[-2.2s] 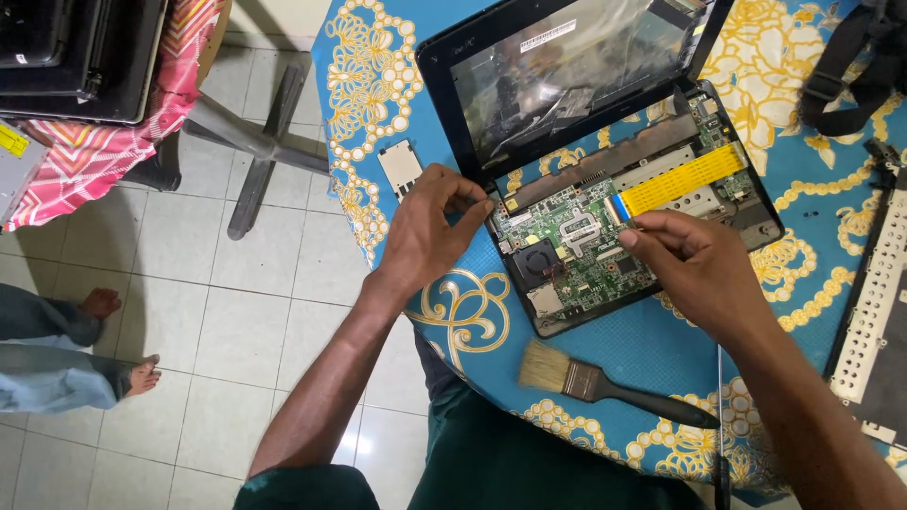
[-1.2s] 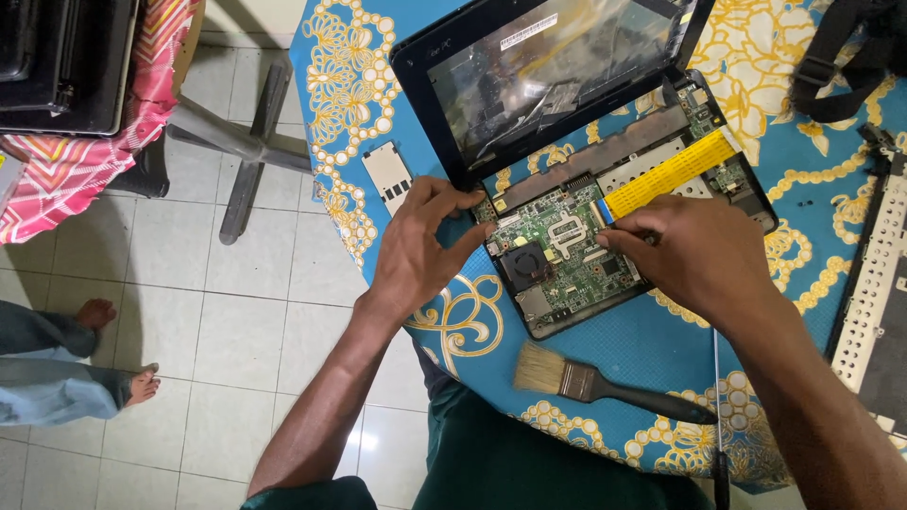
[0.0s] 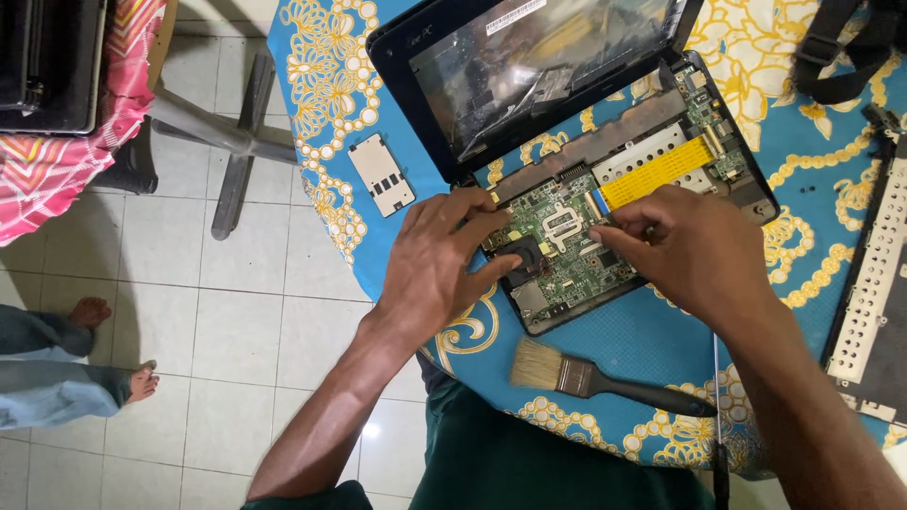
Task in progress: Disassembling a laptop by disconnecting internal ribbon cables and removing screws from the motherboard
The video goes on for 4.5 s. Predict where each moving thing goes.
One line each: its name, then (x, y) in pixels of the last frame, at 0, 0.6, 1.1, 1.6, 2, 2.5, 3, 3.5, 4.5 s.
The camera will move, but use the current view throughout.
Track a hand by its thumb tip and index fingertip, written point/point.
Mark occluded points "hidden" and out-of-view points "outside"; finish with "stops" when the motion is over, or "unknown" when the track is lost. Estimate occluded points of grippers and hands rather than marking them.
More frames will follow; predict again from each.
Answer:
green motherboard with fan: (560, 238) (560, 235) (560, 238) (557, 243) (556, 242) (557, 240) (560, 245) (564, 242) (583, 247)
yellow ribbon cable: (653, 174) (653, 174) (653, 174) (653, 174) (653, 174) (653, 174) (656, 158) stops
left hand: (516, 261)/(505, 218) (515, 263)/(505, 219) (507, 275)/(507, 226) (493, 247)/(508, 229) (491, 256)/(506, 228) (492, 282)/(507, 225) (492, 289)/(503, 223) (513, 329)/(519, 250) (561, 313)/(550, 273)
right hand: (597, 234)/(613, 225) (583, 253)/(609, 218) (591, 258)/(615, 212) (578, 269)/(616, 217) (577, 270)/(614, 220) (578, 271)/(612, 219) (605, 233)/(625, 210) (618, 221)/(617, 206) (679, 210)/(637, 208)

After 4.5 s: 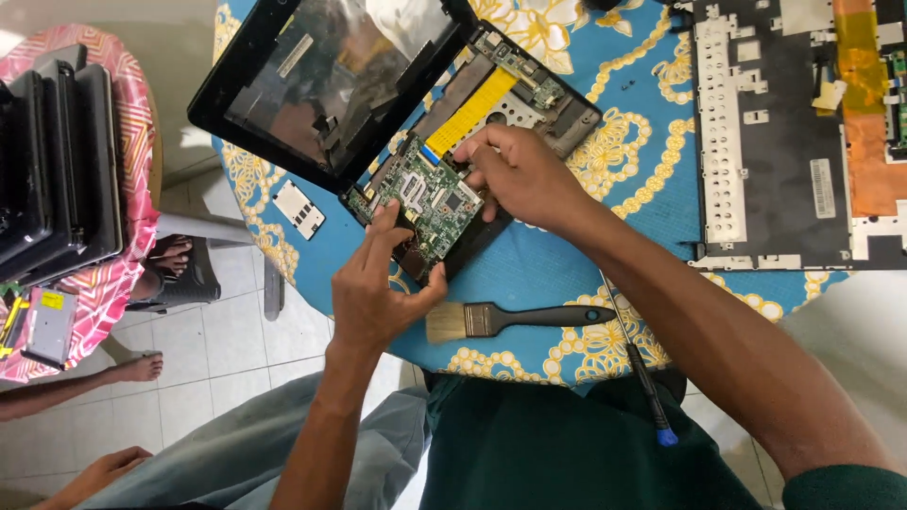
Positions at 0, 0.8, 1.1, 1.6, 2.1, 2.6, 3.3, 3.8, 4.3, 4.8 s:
yellow ribbon cable: (471, 112) (459, 98) (463, 107) (466, 110) (474, 124) (480, 122) (477, 114) (493, 112) stops
left hand: (441, 267)/(413, 235) (433, 264)/(405, 253) (438, 268)/(406, 262) (439, 270)/(409, 263) (441, 270)/(410, 262) (438, 269)/(408, 252) (440, 272)/(398, 240) (430, 297)/(361, 220) (438, 299)/(343, 217) (444, 297)/(363, 214)
right hand: (478, 145)/(459, 158) (431, 252)/(478, 234) (426, 262)/(481, 244) (426, 239)/(448, 229) (426, 251)/(435, 216) (467, 264)/(483, 227) (455, 225)/(469, 168) (457, 228)/(481, 175) (451, 220)/(474, 173) (454, 224)/(470, 174)

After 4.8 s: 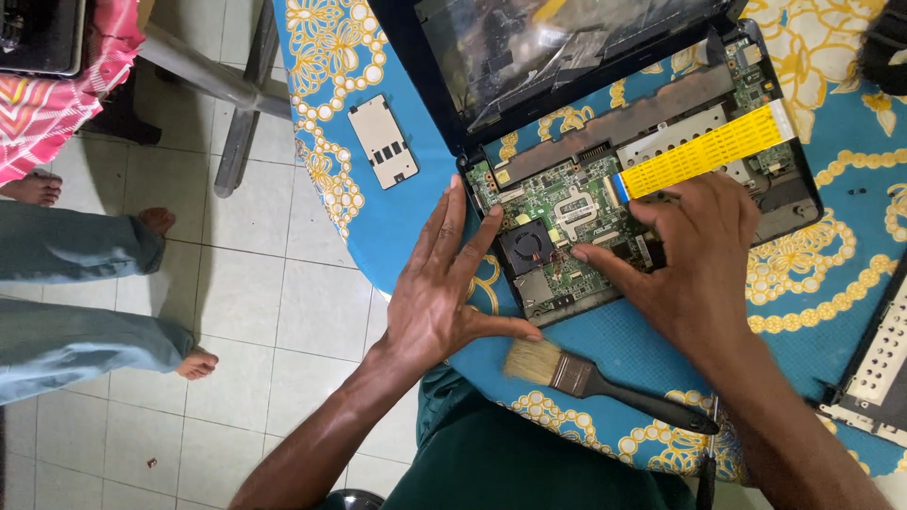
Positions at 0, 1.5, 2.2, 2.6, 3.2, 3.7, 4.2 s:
green motherboard with fan: (571, 227) (586, 239) (588, 245) (593, 244) (587, 235) stops
yellow ribbon cable: (700, 153) (692, 158) (692, 164) (684, 165) stops
left hand: (543, 338)/(497, 211) (606, 271)/(593, 218) (627, 238)/(630, 205) (631, 270)/(625, 211) (623, 292)/(617, 227) stops
right hand: (581, 256)/(638, 214) (666, 215)/(670, 194) (663, 249)/(679, 203) (682, 259)/(688, 218) (683, 247)/(674, 247) (694, 239)/(670, 234) (704, 237)/(673, 232)

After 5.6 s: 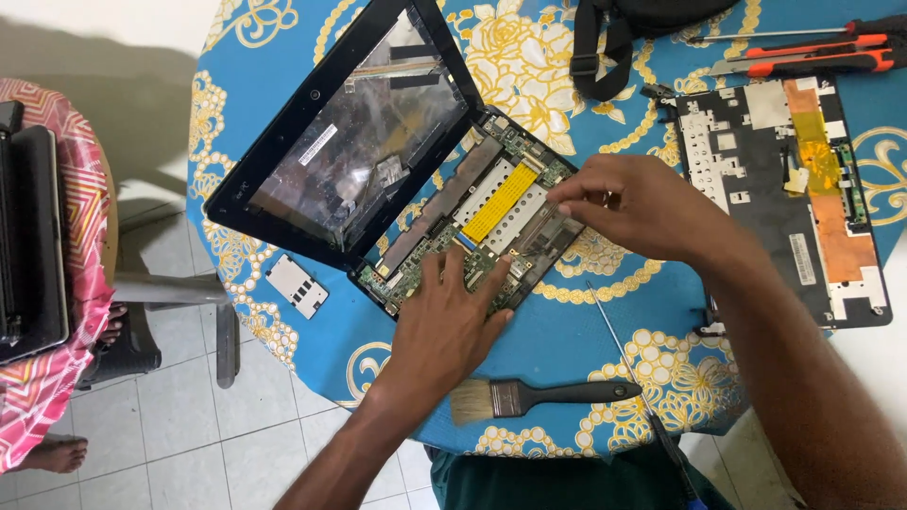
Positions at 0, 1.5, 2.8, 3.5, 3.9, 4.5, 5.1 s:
left hand: (508, 306)/(502, 259) (524, 280)/(489, 218) (522, 193)/(504, 168) (530, 177)/(533, 154) (530, 160)/(530, 155) (530, 168)/(538, 155) (518, 157)/(525, 149)
right hand: (569, 201)/(551, 196) (537, 175)/(541, 161) (474, 362)/(461, 296) (476, 360)/(462, 297) stops

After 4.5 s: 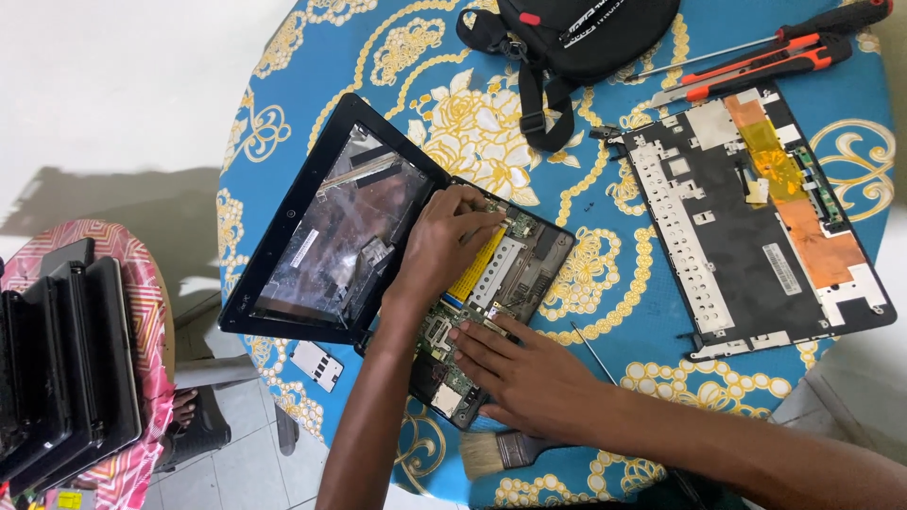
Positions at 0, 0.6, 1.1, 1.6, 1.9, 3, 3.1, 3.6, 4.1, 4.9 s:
yellow ribbon cable: (475, 264) (463, 266) (453, 264) (464, 273) (463, 282) (455, 276) (462, 271) (463, 258) (457, 256) (468, 273)
left hand: (496, 228)/(500, 216) (472, 228)/(479, 219) (451, 232)/(455, 213) (473, 246)/(477, 235) (474, 269)/(476, 258) (457, 261)/(440, 249) (481, 273)/(452, 246) (480, 246)/(467, 222) (479, 237)/(461, 228) (472, 267)/(483, 251)

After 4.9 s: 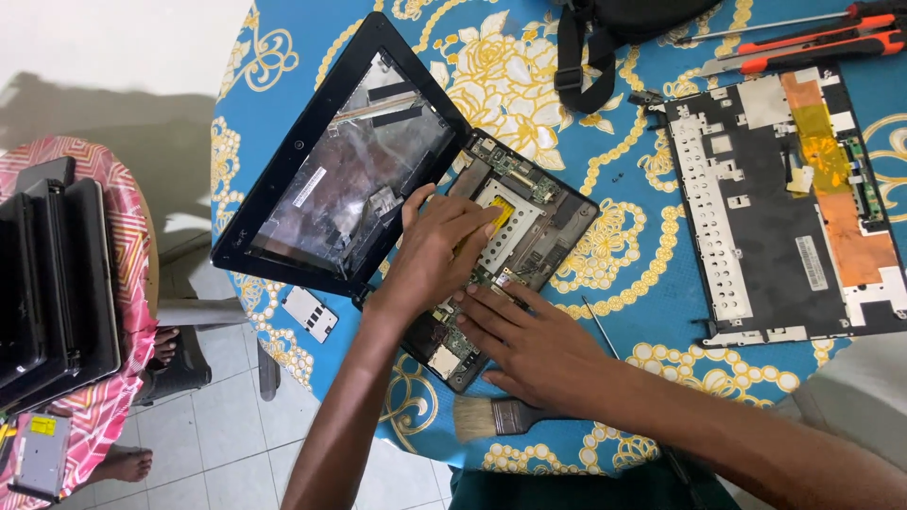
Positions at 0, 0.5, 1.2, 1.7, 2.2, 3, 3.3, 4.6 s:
left hand: (489, 225)/(501, 209) (496, 222)/(513, 199) (441, 248)/(450, 227) (435, 352)/(431, 341) (424, 349)/(428, 336) (430, 347)/(432, 332) (434, 344)/(434, 334) (414, 364)/(414, 360)
right hand: (482, 373)/(458, 323) (480, 371)/(457, 322) (481, 371)/(458, 321) (479, 374)/(453, 324) (475, 359)/(458, 322) (472, 351)/(456, 324) stops

